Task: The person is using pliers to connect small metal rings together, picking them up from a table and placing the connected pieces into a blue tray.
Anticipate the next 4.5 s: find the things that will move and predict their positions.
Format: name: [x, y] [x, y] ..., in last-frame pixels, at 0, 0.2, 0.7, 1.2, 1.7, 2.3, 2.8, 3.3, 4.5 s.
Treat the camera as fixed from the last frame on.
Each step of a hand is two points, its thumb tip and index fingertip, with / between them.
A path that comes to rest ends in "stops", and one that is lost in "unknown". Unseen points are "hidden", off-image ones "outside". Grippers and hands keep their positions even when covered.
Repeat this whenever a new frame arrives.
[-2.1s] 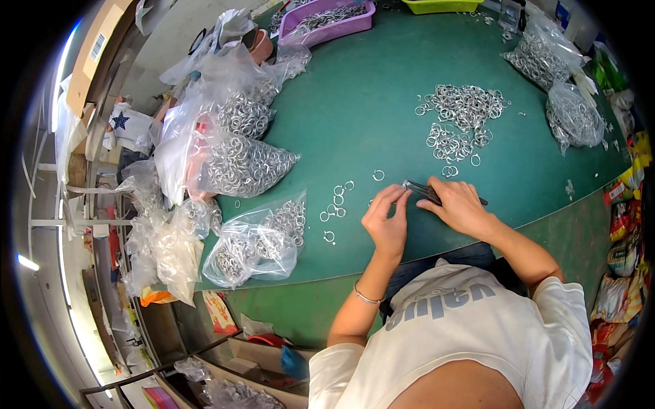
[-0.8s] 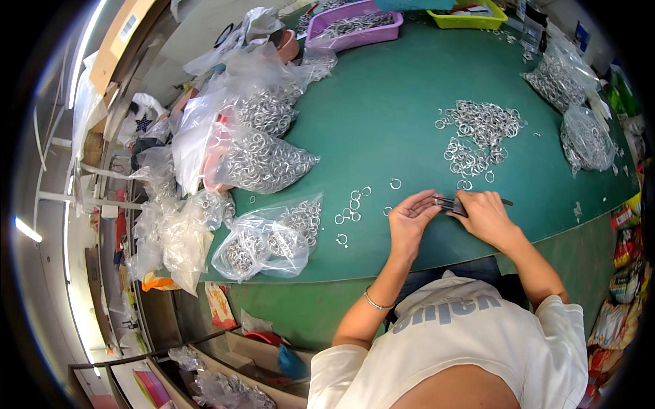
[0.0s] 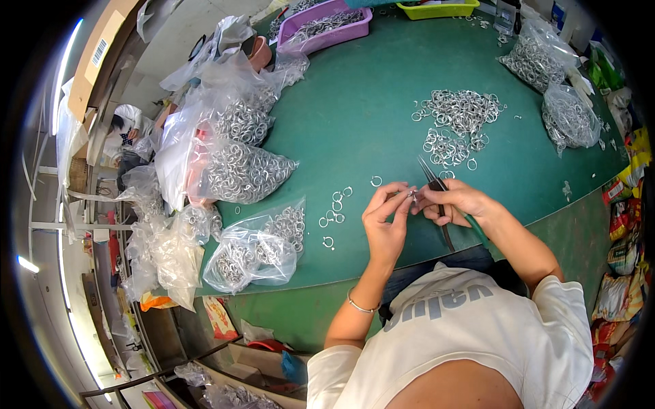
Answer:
green-handled pliers: [442, 196] [441, 196] [428, 197] [471, 161] [488, 142] [493, 144] [485, 163] [476, 174] [453, 195]
small metal ring: [413, 193] [419, 199] [375, 196] [372, 209] stops
linked metal ring piece: hidden hidden hidden hidden hidden [472, 141] [448, 161] [444, 172] [433, 188]
left hand: [410, 199]/[413, 187] [411, 202]/[414, 192] [370, 203]/[369, 194] [443, 185]/[441, 160] [422, 159]/[425, 156] [441, 152]/[435, 133] [448, 165]/[447, 153] [438, 173]/[440, 162] [431, 190]/[433, 179]
right hand: [426, 192]/[422, 199] [427, 194]/[421, 197] [413, 200]/[414, 195] [465, 160]/[464, 150] [474, 138]/[481, 139] [472, 142]/[472, 141] [459, 161]/[456, 157] [450, 174]/[453, 174] [445, 199]/[451, 189]

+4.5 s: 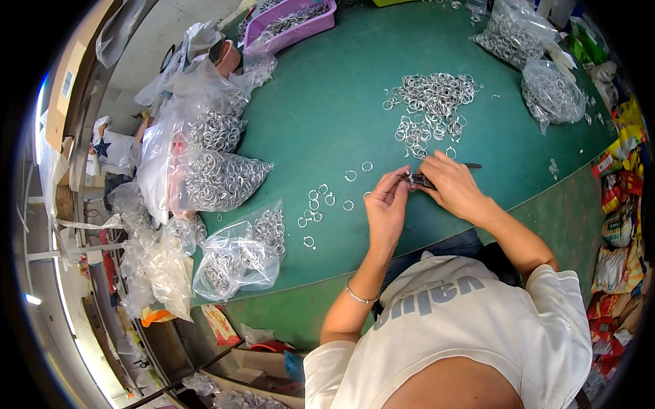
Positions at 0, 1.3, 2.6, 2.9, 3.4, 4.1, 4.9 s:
green-handled pliers: [432, 183] [446, 191] [452, 186] [446, 200] [447, 133] [437, 127] [588, 132]
linked metal ring piece: [409, 178] [400, 182] [415, 190] [382, 196] [366, 201] [344, 207] [344, 207]
left hand: [408, 180]/[409, 168] [402, 185]/[405, 173] [406, 195]/[408, 189] [380, 197]/[375, 196] [372, 180]/[364, 164] [397, 123]/[395, 116] [409, 138]/[409, 117]
right hand: [423, 188]/[428, 177] [439, 191]/[442, 181] [424, 184]/[425, 185] [424, 195]/[425, 192] [437, 133]/[433, 126] [434, 125]/[424, 115] [584, 110]/[583, 112]

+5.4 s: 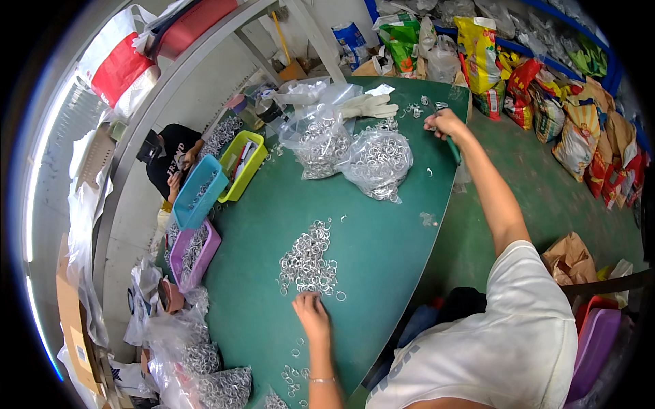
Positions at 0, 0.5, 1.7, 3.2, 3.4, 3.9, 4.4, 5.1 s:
green-handled pliers: [447, 134] [402, 214] [342, 251] [353, 302] [371, 285] [449, 151] [442, 133] [446, 112]
metal ring with swivel: hidden hidden hidden [335, 313] [351, 292] [429, 139] [428, 128] hidden
left hand: [317, 300]/[317, 294] [308, 287]/[295, 273] [308, 285]/[300, 276] [334, 313]/[335, 304] [350, 296]/[352, 288] [345, 278]/[335, 266] [345, 272]/[331, 262] [354, 296]/[342, 283]
right hand: [429, 121]/[428, 123] [385, 222]/[386, 216] [337, 252]/[334, 247] [337, 317]/[338, 309] [355, 295]/[356, 288] [429, 141]/[433, 145] [428, 134]/[431, 121] [435, 114]/[436, 102]

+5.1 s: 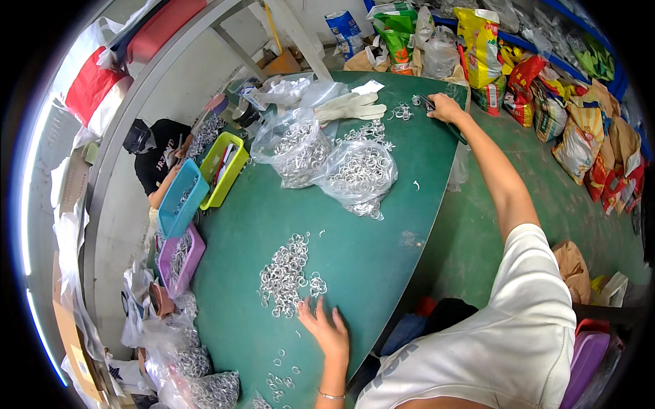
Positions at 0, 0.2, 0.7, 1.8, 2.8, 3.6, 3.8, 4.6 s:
green-handled pliers: [440, 112] [439, 105] [422, 103] [411, 113] [401, 130] [394, 128] [406, 115] [333, 305]
handful of metal rings: [401, 111] [401, 111] [401, 112] [397, 120] [385, 133] [385, 129] [395, 114] [320, 324]
left hand: [334, 311]/[321, 299] [337, 316]/[326, 304] [345, 321]/[339, 311] [346, 316]/[339, 306] [342, 316]/[338, 307] [342, 314]/[337, 307] [343, 315]/[337, 306] [307, 302]/[317, 288]
right hand: [428, 114]/[429, 101] [424, 103]/[428, 97] [415, 107]/[412, 90] [407, 119]/[405, 116] [390, 139]/[381, 126] [390, 136]/[383, 123] [390, 124]/[388, 112] [332, 313]/[315, 298]

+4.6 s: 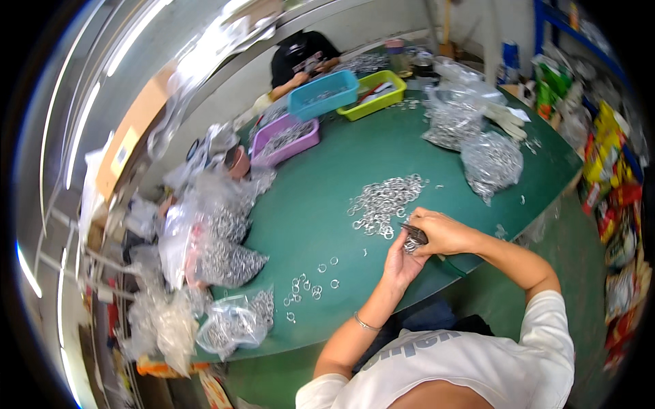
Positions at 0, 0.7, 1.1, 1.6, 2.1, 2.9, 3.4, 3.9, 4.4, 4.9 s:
green-handled pliers: [424, 240] [442, 217] [441, 226] [441, 226] [441, 226] [436, 228] [435, 229] [432, 229] [430, 226] [430, 224]
blue plastic tray: [323, 94] [323, 94] [323, 94] [323, 94] [323, 94] [323, 94] [326, 94] [328, 99] [326, 111] [327, 112]
handful of metal rings: [411, 244] [299, 169] [291, 139] [292, 140] [298, 139] [301, 146] [306, 138] [311, 130] [309, 152] [310, 150]
left hand: [402, 226]/[416, 222] [286, 169]/[294, 160] [280, 138]/[284, 133] [280, 136]/[282, 133] [286, 139]/[291, 133] [290, 136]/[300, 136] [296, 112]/[298, 118] [308, 115]/[309, 120] [304, 136]/[305, 141] [300, 134]/[303, 142]
right hand: [419, 246]/[413, 226] [434, 218]/[436, 207] [435, 231]/[437, 218] [436, 231]/[439, 219] [436, 230]/[440, 219] [430, 232]/[435, 220] [429, 233]/[433, 222] [428, 232]/[431, 221] [427, 228]/[430, 218] [425, 227]/[429, 218]

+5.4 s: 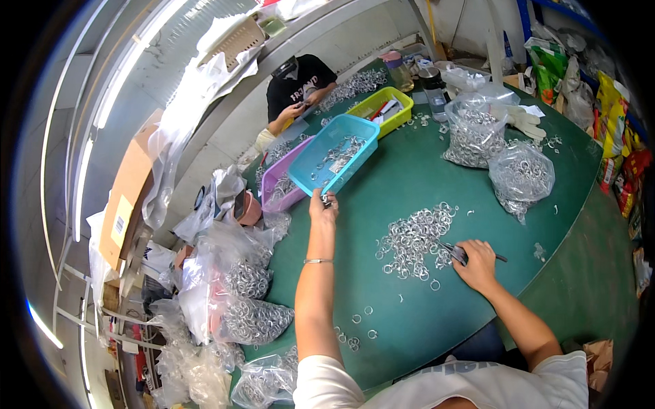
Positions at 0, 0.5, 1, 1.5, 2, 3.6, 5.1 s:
green-handled pliers: [462, 256] [463, 252] [460, 255] hidden hidden hidden [464, 235]
blue plastic tray: [334, 155] [353, 194] stops
handful of metal rings: [327, 201] [339, 239] [310, 237] [322, 138] [321, 142] [321, 138] hidden
left hand: [323, 184]/[325, 189] [327, 227]/[330, 233] [295, 229]/[301, 231] [303, 139]/[314, 136] [306, 137]/[311, 136] [310, 136]/[315, 135] [421, 260]/[411, 237]
right hand: [458, 259]/[462, 248] [458, 255]/[462, 244] [455, 259]/[458, 246] [460, 278]/[462, 267] [463, 283]/[464, 277] [458, 274]/[461, 265] [457, 244]/[459, 230]

